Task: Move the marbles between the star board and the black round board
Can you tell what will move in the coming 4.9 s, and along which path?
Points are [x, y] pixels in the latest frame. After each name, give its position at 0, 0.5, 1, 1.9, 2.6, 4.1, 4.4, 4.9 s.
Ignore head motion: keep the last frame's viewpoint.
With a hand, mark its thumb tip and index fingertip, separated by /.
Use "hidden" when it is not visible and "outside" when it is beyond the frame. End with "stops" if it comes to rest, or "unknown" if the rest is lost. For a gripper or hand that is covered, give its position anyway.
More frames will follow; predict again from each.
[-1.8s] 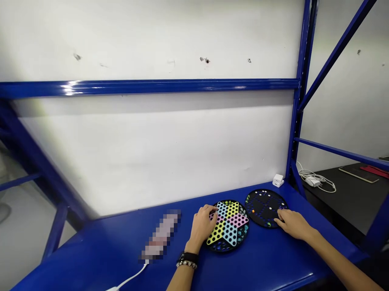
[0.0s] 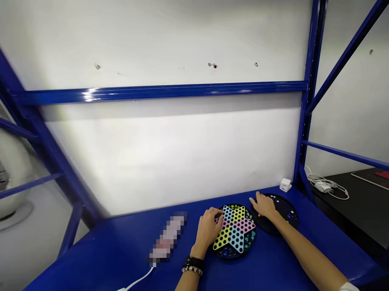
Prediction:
left hand: [221, 215]/[224, 216] [221, 216]/[223, 217] [217, 213]/[219, 214] [195, 207]/[199, 207] [207, 211]/[210, 213] [204, 226]/[207, 223] stops
right hand: [252, 198]/[257, 196] [249, 201]/[252, 206] [250, 200]/[253, 208] [205, 236]/[205, 226] [256, 211]/[253, 206] [250, 207]/[246, 207] [214, 232]/[210, 232] [216, 241]/[217, 233]

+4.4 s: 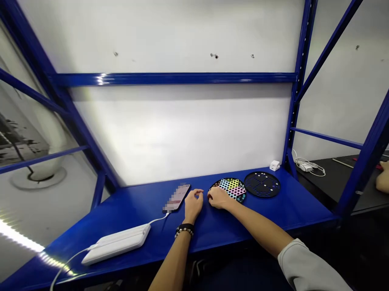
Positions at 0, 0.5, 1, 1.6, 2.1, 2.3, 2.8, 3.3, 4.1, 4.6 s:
black round board with printed reverse: [262, 184] [262, 184] [262, 184] [250, 171] [226, 188] [226, 191] [227, 194] [225, 195] [225, 200] [224, 202]
left hand: [200, 194]/[203, 192] [201, 194]/[204, 193] [202, 195]/[205, 194] [212, 184]/[213, 181] [213, 183]/[210, 183] [213, 188]/[208, 187] [222, 192]/[219, 184] [221, 193]/[218, 184] [212, 190]/[210, 187] [208, 188]/[206, 187]
right hand: [210, 197]/[207, 198] [212, 203]/[213, 199] [260, 198]/[260, 196] [270, 163]/[268, 169] [241, 175]/[242, 174] [235, 185]/[239, 178] [224, 192]/[228, 182] [223, 192]/[227, 182] [236, 184]/[238, 181] [235, 184]/[239, 180]

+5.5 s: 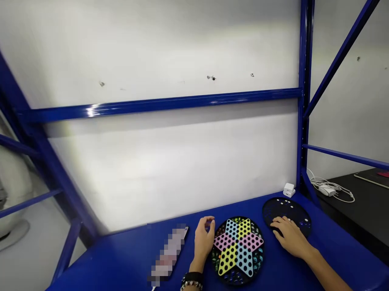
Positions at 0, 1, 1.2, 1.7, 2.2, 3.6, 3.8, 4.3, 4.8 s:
colorful star checkers board: [238, 248] [238, 248] [238, 248] [238, 248] [238, 248] [238, 248] [241, 248] [241, 255] [240, 256]
right hand: [275, 229]/[270, 227] [251, 224]/[256, 233] [251, 223]/[259, 236] [259, 209]/[263, 224] [261, 215]/[262, 214] [258, 225]/[261, 227] [260, 228]/[261, 230] [251, 227]/[251, 224] [237, 225]/[238, 224]

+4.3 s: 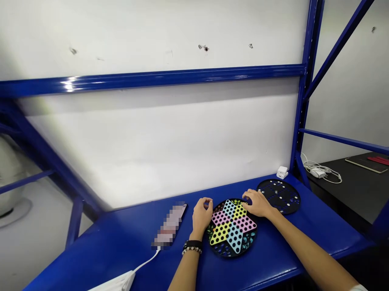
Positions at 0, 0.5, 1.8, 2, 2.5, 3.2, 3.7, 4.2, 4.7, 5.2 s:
left hand: [211, 202]/[212, 203] [211, 202]/[213, 203] [211, 202]/[212, 204] [211, 202]/[212, 204] [211, 202]/[212, 204] [211, 202]/[212, 204] [212, 202]/[212, 204] [212, 202]/[213, 204] [221, 207]/[225, 203] [225, 204]/[226, 206]
right hand: [243, 204]/[244, 202] [230, 203]/[231, 202] [233, 198]/[239, 206] [233, 199]/[239, 206] [250, 182]/[254, 192] [236, 200]/[231, 201] [236, 202]/[239, 206] [239, 192]/[246, 202] [258, 183]/[260, 186] [256, 184]/[258, 187]

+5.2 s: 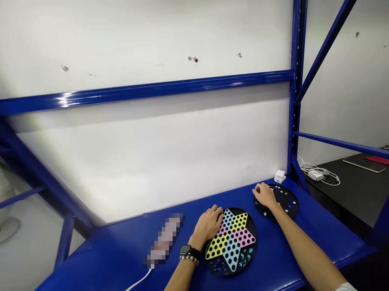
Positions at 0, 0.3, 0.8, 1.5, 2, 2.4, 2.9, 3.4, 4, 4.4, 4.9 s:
left hand: [222, 213]/[224, 215] [222, 214]/[222, 219] [220, 210]/[216, 223] [241, 196]/[240, 201] [243, 206]/[247, 203] [242, 205]/[246, 194] [205, 241]/[206, 239] [212, 228]/[211, 225] [213, 223]/[213, 224] [214, 224]/[213, 232] [214, 220]/[213, 231]
right hand: [254, 190]/[257, 193] [254, 190]/[257, 193] [254, 188]/[257, 193] [240, 189]/[236, 203] [242, 191]/[238, 203] [241, 186]/[243, 198] [258, 191]/[261, 197] [232, 211]/[237, 211] stops

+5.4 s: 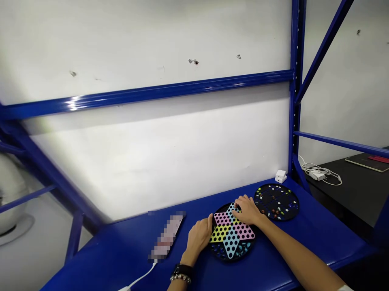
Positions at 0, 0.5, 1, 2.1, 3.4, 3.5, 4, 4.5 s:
left hand: [211, 216]/[210, 230] [210, 205]/[211, 224] [236, 202]/[238, 203] [238, 207]/[238, 208] [214, 222]/[212, 223] [217, 222]/[214, 223] [216, 225]/[217, 228] [214, 224]/[214, 230]
right hand: [234, 210]/[237, 210] [227, 201]/[232, 207] [235, 195]/[232, 204] unknown

